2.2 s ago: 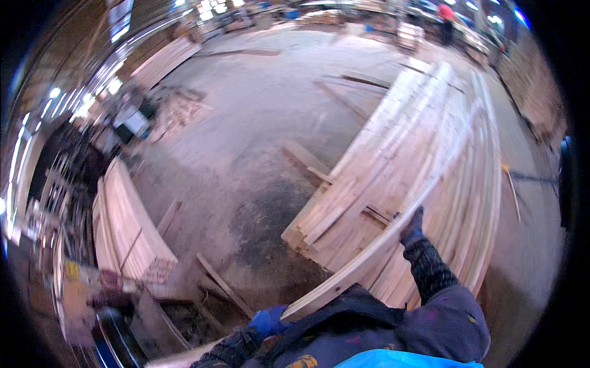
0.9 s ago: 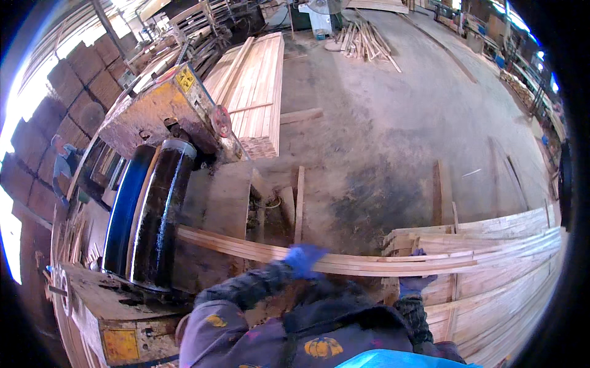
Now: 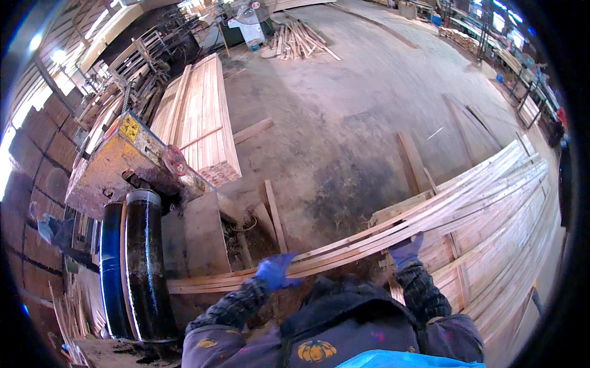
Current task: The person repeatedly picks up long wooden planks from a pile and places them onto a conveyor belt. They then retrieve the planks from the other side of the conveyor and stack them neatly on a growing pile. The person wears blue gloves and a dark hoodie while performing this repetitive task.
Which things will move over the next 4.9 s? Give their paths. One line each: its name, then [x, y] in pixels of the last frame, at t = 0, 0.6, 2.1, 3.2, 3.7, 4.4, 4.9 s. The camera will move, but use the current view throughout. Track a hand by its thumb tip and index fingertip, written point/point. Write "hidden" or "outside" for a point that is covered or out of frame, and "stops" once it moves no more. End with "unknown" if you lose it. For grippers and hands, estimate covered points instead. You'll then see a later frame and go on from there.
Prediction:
bundle of long pale wooden planks: [355, 247] [389, 240] [443, 252] hidden hidden hidden hidden
bundle of long pale wooden planks: hidden hidden [507, 311] [515, 312] [523, 303] [514, 265] [485, 256]
left hand: [300, 279]/[296, 252] [293, 282]/[292, 253] [449, 339]/[459, 324] [462, 353]/[457, 348] [482, 342]/[478, 341] [365, 320]/[362, 312] [363, 303]/[357, 278]
right hand: [424, 230]/[403, 219] [440, 222]/[421, 210] outside [445, 363]/outside [443, 362]/outside [499, 273]/[491, 265] [459, 268]/[443, 256]

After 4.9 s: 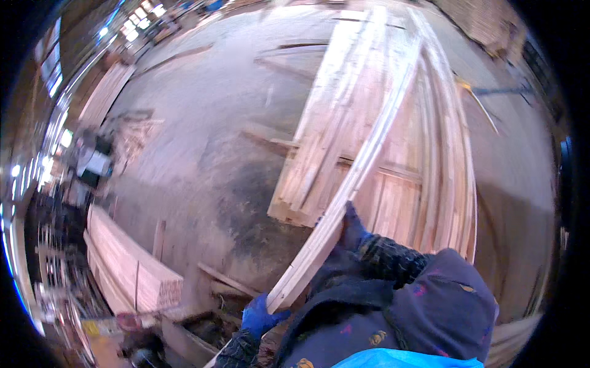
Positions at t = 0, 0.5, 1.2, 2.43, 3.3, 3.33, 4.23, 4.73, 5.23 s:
bundle of long pale wooden planks: [361, 170] [328, 216] [234, 252] [232, 260] [243, 277] [240, 281] [325, 223] [325, 223] hidden
bundle of long pale wooden planks: hidden hidden hidden hidden hidden hidden [448, 163] [447, 161] [434, 152]
left hand: [290, 310]/[273, 295] [286, 312]/[267, 298] [230, 345]/[213, 336] [245, 338]/[223, 325] [245, 323]/[223, 301] [245, 321]/[223, 298] [362, 225]/[354, 199] [403, 250]/[395, 234] [413, 231]/[403, 231]
right hand: [358, 197]/[334, 202] [371, 162]/[351, 171] [283, 164]/[267, 169] [288, 206]/[263, 214] [292, 204]/[270, 212] [290, 209]/[269, 216] [421, 269]/[421, 268] [400, 264]/[403, 261] [392, 248]/[399, 241]

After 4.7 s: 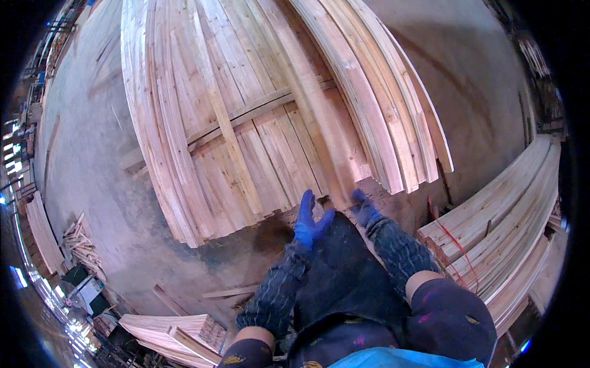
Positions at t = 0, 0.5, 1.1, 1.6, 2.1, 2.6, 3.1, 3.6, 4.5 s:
bundle of long pale wooden planks: [297, 64] [255, 72] [154, 68] [114, 272] [189, 345] [188, 367] [204, 361] [214, 341] [247, 356]
left hand: [330, 212]/[308, 192] [330, 175]/[319, 172] [246, 169]/[253, 167] [292, 363]/[288, 350] [261, 354]/[241, 347] [263, 367]/outside [258, 365]/[242, 364] [227, 336]/[214, 331] [238, 339]/[217, 335]
right hand: [346, 204]/[349, 194] [320, 202]/[326, 182] [301, 308]/[281, 296] [173, 112]/[177, 127] [180, 226]/[180, 230] [113, 267]/[120, 255] [178, 295]/[176, 305] [158, 274]/[162, 269] [180, 298]/[185, 297]

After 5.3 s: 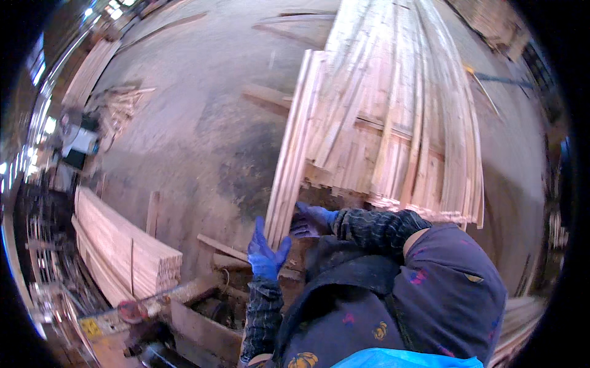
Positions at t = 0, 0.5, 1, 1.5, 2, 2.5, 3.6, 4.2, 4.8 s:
bundle of long pale wooden planks: [278, 225] [259, 190] [239, 248] [239, 248] hidden hidden hidden hidden hidden
bundle of long pale wooden planks: hidden [438, 89] [425, 121] [425, 122] [415, 119] [418, 106] [412, 73] [403, 69] [354, 151]
left hand: [288, 239]/[259, 219] [311, 174]/[292, 151] [391, 223]/[381, 221] [394, 205]/[394, 211] [394, 172]/[385, 162] [400, 180]/[406, 188] [324, 277]/[299, 257] [343, 201]/[322, 180] [317, 258]/[298, 234]
right hand: [294, 205]/[286, 220] [388, 194]/[382, 198] [411, 195]/[420, 197] [412, 190]/[418, 188] [400, 185]/[412, 183] [402, 175]/[414, 171] [383, 127]/[360, 127] [314, 249]/[308, 251] [381, 97]/[360, 104]

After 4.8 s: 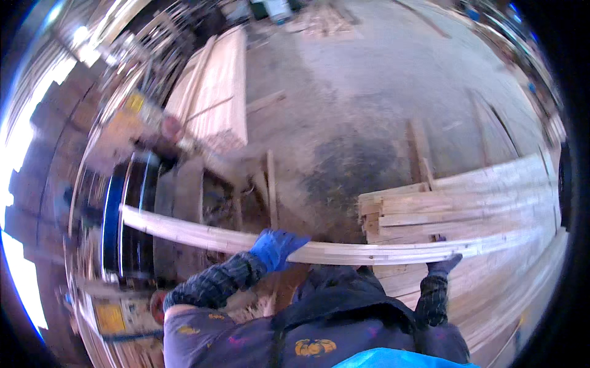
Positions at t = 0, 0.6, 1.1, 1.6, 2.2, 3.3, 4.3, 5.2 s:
bundle of long pale wooden planks: [406, 253] [372, 233] [304, 217] [266, 212] [246, 210] [276, 206] [383, 222] [387, 341]
left hand: [300, 259]/[315, 234] [322, 239]/[334, 217] [239, 229]/[243, 212] [298, 227]/[298, 203] [233, 232]/[232, 210] [267, 227]/[270, 199] [358, 198]/[365, 168] outside/[389, 364]
right hand: [468, 256]/[455, 240] [511, 224]/[497, 212] [448, 217]/[433, 201] [363, 216]/[349, 211] [363, 216]/[359, 190] [322, 215]/[314, 191] [352, 351]/[359, 358] outside

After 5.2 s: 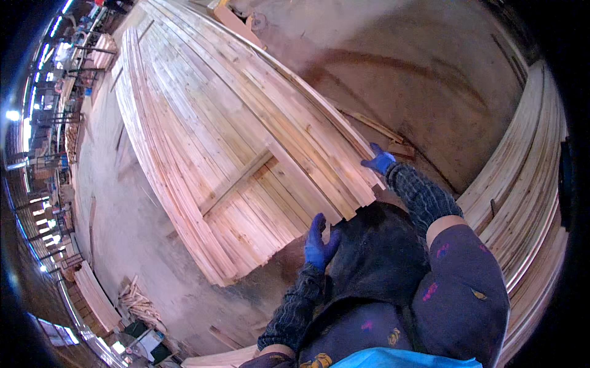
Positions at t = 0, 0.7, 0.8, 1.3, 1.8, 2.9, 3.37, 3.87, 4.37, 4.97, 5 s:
few long pale wooden planks: [295, 81] [283, 66] [285, 68] [274, 40] [263, 41] [221, 67] [209, 101] [214, 150] [203, 99] stops
long narrow wooden planks: hidden hidden hidden hidden hidden hidden hidden [254, 80] [295, 97] [260, 52] [256, 49]
left hand: [337, 234]/[320, 218] [374, 160]/[360, 157] [378, 157]/[366, 154] [382, 135]/[390, 133] [358, 118]/[376, 115] [454, 348]/outside [367, 266]/[330, 275] [307, 238]/[305, 236] [296, 224]/[283, 226] [384, 168]/[363, 174] [387, 173]/[366, 179]
right hand: [361, 164]/[372, 145] [355, 158]/[357, 139] [354, 152]/[358, 135] [330, 65]/[314, 88] [297, 46]/[282, 71] [220, 75]/[213, 94] [209, 126]/[211, 129] [266, 139]/[263, 124] [326, 137]/[329, 132] [317, 124]/[318, 125] [312, 117]/[313, 121]

